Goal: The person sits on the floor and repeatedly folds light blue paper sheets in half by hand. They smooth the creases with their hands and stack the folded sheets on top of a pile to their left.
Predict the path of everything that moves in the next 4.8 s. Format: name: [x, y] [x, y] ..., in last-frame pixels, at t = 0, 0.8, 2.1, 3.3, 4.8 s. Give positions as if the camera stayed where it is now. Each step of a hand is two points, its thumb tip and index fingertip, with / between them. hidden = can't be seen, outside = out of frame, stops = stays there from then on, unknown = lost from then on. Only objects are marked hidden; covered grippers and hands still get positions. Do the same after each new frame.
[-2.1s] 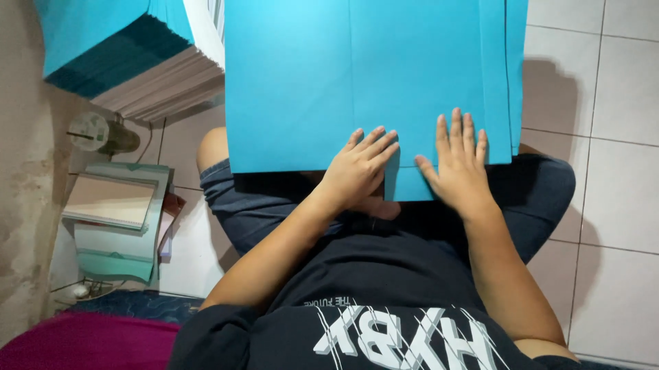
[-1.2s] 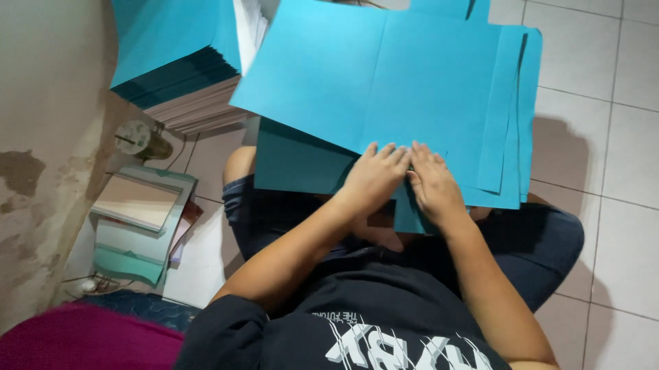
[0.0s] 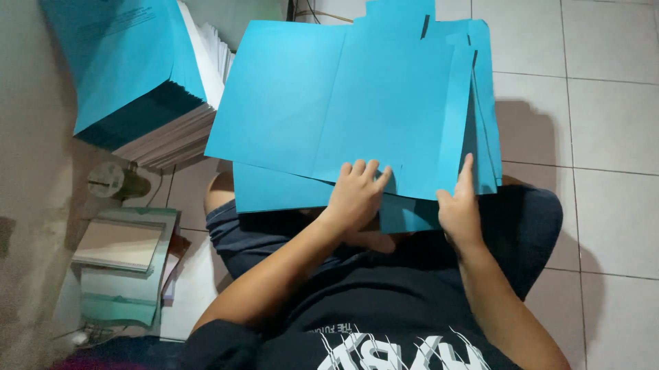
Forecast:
light blue paper folder sheet: [345, 103] [338, 101] [373, 132] [355, 124] [371, 120]
left hand: [375, 186]/[389, 170] [397, 195]/[422, 178] [402, 240]/[391, 213] [370, 153]/[350, 117] [335, 121]/[312, 93]
right hand: [443, 197]/[469, 155] [421, 109]/[438, 83] [521, 120]/[527, 106] [396, 134]/[401, 104] [419, 121]/[436, 91]

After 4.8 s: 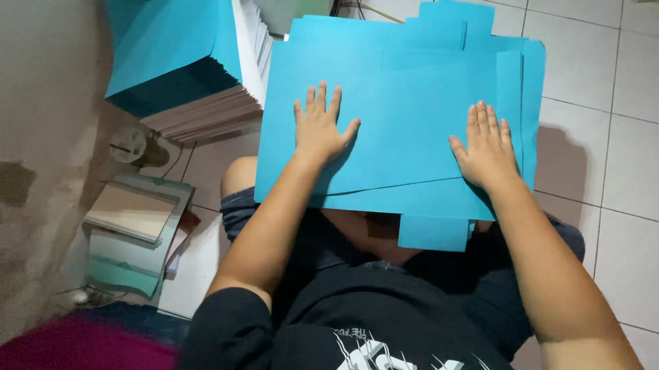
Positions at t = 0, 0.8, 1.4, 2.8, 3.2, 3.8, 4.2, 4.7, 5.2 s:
light blue paper folder sheet: [402, 128] [395, 127] [412, 147] [111, 14] [117, 13] [169, 42] stops
light blue paper folder sheet: [288, 92] [288, 92] [288, 92] [288, 92] [288, 92] [288, 92] [388, 137] [396, 136] [393, 121]
left hand: [364, 124]/[344, 91] [363, 183]/[350, 144] [340, 195]/[343, 161] [124, 72]/[113, 61] [122, 75]/[104, 62] [252, 138]/[236, 115] [395, 235]/[419, 188] [392, 230]/[416, 180] [393, 203]/[416, 180]
right hand: [450, 137]/[473, 109] [451, 147]/[475, 125] [508, 134]/[507, 126] [193, 55]/[205, 31] [199, 58]/[210, 35] [355, 130]/[352, 96] [428, 242]/[442, 192] [435, 235]/[442, 203] [417, 191]/[440, 163]

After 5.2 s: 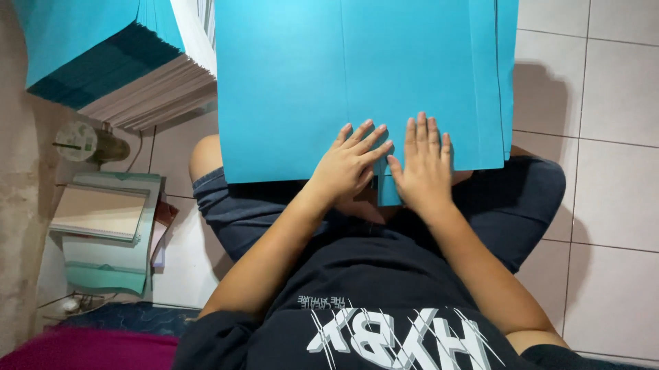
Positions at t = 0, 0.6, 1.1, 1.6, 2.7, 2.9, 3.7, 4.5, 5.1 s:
light blue paper folder sheet: [355, 82] [357, 79] [360, 79] [326, 69] [309, 51] [309, 44] [309, 51] [366, 95] [349, 93]
left hand: [371, 169]/[392, 142] [375, 168]/[389, 140] [396, 170]/[394, 144] [364, 164]/[376, 148] [414, 159]/[416, 118] [414, 158]/[417, 118] [401, 152]/[423, 134] [241, 86]/[240, 76] [367, 140]/[349, 97]
right hand: [394, 154]/[414, 121] [402, 138]/[429, 105] [471, 130]/[494, 112] [458, 152]/[472, 128] [420, 129]/[430, 94] [424, 84]/[435, 49] [476, 99]/[464, 82] [472, 77]/[478, 57] [393, 99]/[397, 70]

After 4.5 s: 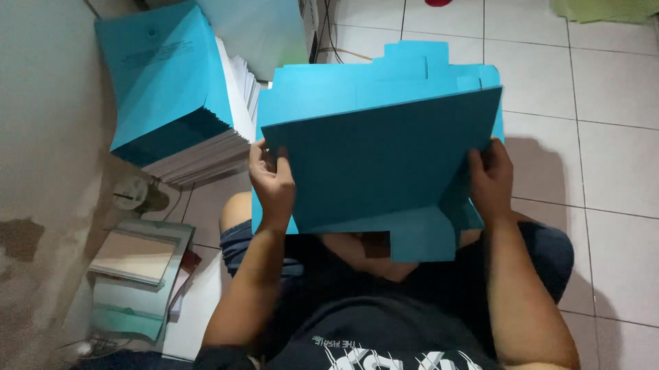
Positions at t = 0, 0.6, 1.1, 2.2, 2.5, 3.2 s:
left hand: [282, 154]/[282, 147] [382, 200]/[367, 165] [359, 157]/[352, 130] [337, 143]/[329, 120] [335, 152]/[320, 129] [350, 225]/[342, 185]
right hand: [472, 152]/[475, 137] [405, 168]/[408, 144] [368, 153]/[373, 127] [386, 131]/[395, 107] [418, 160]/[439, 137] [401, 126]/[413, 104]

